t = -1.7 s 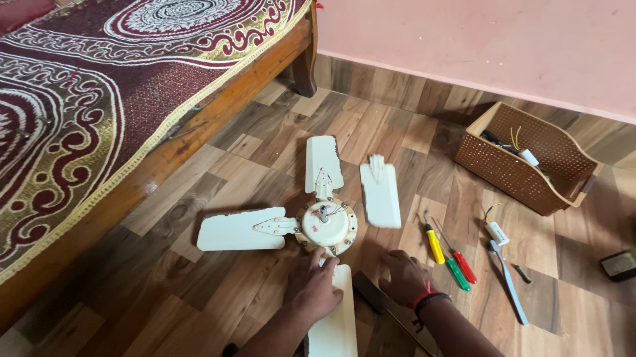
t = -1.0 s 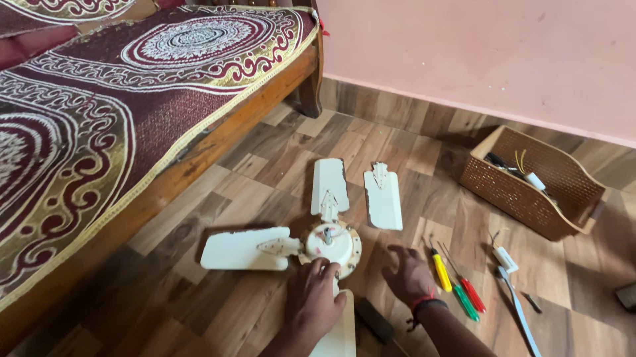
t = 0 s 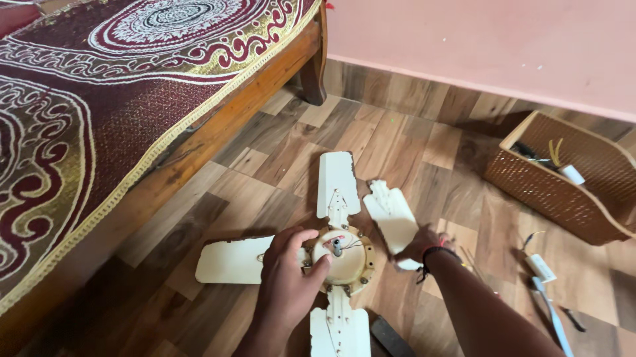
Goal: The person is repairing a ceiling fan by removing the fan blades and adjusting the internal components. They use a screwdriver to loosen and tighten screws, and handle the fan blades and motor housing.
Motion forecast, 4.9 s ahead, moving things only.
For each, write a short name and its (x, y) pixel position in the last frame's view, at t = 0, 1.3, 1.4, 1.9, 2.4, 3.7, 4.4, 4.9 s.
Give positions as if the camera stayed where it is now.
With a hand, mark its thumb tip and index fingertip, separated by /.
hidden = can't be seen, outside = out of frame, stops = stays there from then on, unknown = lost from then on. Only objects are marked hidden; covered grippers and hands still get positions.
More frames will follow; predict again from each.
loose white fan blade: (394, 222) (399, 252) (398, 252) (406, 255) (367, 199) (68, 69) (95, 100) (95, 100)
dark-handled screwdriver: (395, 340) (395, 340) (395, 340) (395, 340) (395, 340) (395, 340) (395, 340) (385, 329)
left hand: (326, 258)/(311, 233) (338, 286)/(325, 258) (338, 285)/(324, 257) (341, 288)/(327, 261) (331, 268)/(316, 238) (109, 209)/(76, 172) (269, 236)/(263, 212) (337, 321)/(331, 303)
right hand: (389, 263)/(427, 222) (397, 294)/(449, 261) (396, 296)/(450, 261) (408, 277)/(425, 271) (381, 236)/(372, 228) (126, 100)/(131, 92) (296, 210)/(290, 201) (380, 336)/(385, 299)

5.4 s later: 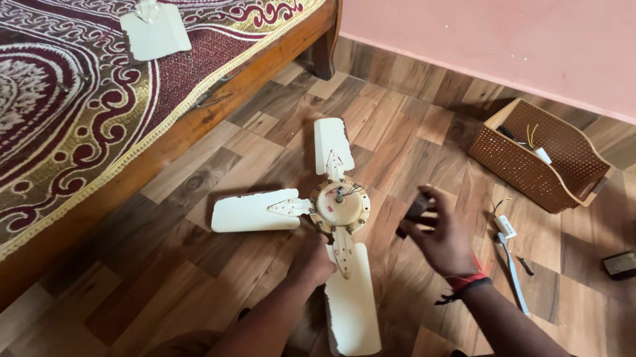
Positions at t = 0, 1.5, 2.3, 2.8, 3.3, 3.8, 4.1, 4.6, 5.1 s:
dark-handled screwdriver: (412, 215) (386, 215) (369, 202) (369, 200) (370, 204) (367, 205) (360, 206) (371, 201) (379, 204)
left hand: (339, 262)/(329, 240) (343, 272)/(331, 215) (341, 274)/(330, 219) stops
right hand: (405, 225)/(420, 191) (384, 230)/(400, 196) (365, 219)/(368, 186) (366, 216)/(367, 188) (379, 215)/(370, 191) (371, 218)/(364, 203) (365, 214)/(359, 200) (370, 203)/(372, 192) (382, 209)/(375, 196)

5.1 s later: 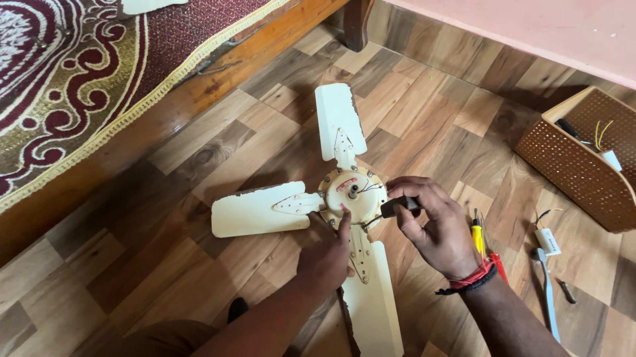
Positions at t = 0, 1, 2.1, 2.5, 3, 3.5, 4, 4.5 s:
dark-handled screwdriver: (396, 207) (382, 206) (377, 208) (385, 209) (383, 208) (390, 207) (396, 225) (387, 208)
left hand: (351, 274)/(345, 211) (339, 268)/(342, 209) (340, 264)/(342, 207) (341, 266)/(342, 207) (343, 265)/(343, 207) (341, 264)/(347, 206) (341, 266)/(343, 208) (337, 259)/(345, 206)
right hand: (399, 211)/(392, 194) (382, 213)/(385, 184) (378, 214)/(378, 193) (375, 214)/(387, 191) (370, 209)/(384, 187) (379, 214)/(390, 196) (398, 235)/(385, 219) (385, 216)/(389, 182)

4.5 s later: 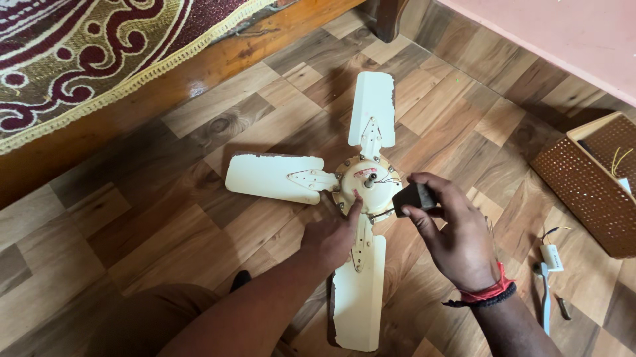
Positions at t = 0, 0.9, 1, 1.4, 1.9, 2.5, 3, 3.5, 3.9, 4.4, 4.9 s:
dark-handled screwdriver: (410, 200) (401, 195) (396, 197) (398, 205) (398, 206) (421, 230) (416, 212) (412, 209) (410, 211) (404, 203) (398, 206)
left hand: (343, 246)/(357, 195) (359, 265)/(355, 196) (358, 265)/(354, 196) (356, 264)/(353, 193) (355, 262)/(356, 195) (354, 261)/(351, 188) (362, 262)/(354, 188) (362, 261)/(350, 187) (362, 261)/(350, 186) (373, 241)/(353, 183) (369, 245)/(349, 182)
right hand: (408, 209)/(417, 175) (386, 200)/(389, 203) (377, 200)/(389, 208) (394, 197)/(415, 219) (402, 208)/(414, 218) (434, 245)/(414, 220) (415, 219)/(414, 204) (414, 217)/(411, 208) (412, 217)/(409, 213) (404, 203)/(410, 206) (401, 210)/(407, 223)

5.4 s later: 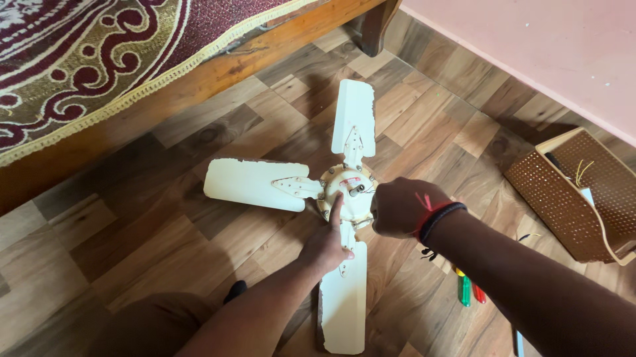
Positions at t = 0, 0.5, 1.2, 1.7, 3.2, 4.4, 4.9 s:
dark-handled screwdriver: (374, 214) (373, 215) (387, 204) (379, 214) (378, 216) (376, 216) (372, 219)
left hand: (352, 256)/(335, 193) (352, 254)/(332, 192) (353, 254)/(333, 191) (353, 254)/(331, 191) (345, 254)/(328, 193) (354, 250)/(350, 238) (358, 254)/(352, 241)
right hand: (381, 221)/(386, 221) (391, 228)/(373, 211) (392, 210)/(392, 181) (383, 212)/(375, 207) (377, 212)/(372, 210) (370, 220)/(371, 212) (365, 222)/(368, 216)

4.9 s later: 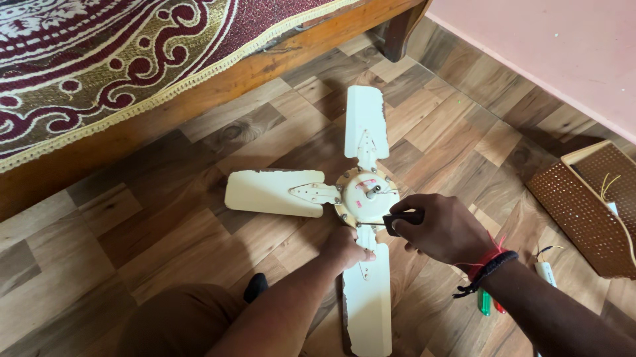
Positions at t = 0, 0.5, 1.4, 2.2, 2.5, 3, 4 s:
dark-handled screwdriver: (399, 221) (404, 226) (385, 218) (411, 228) (421, 231) (433, 236) (425, 230)
right hand: (392, 224)/(393, 218) (397, 227)/(400, 223) (394, 223)/(401, 221) (378, 236)/(375, 227) (423, 238)/(418, 225) (434, 230)/(434, 225) (421, 226)/(424, 222)

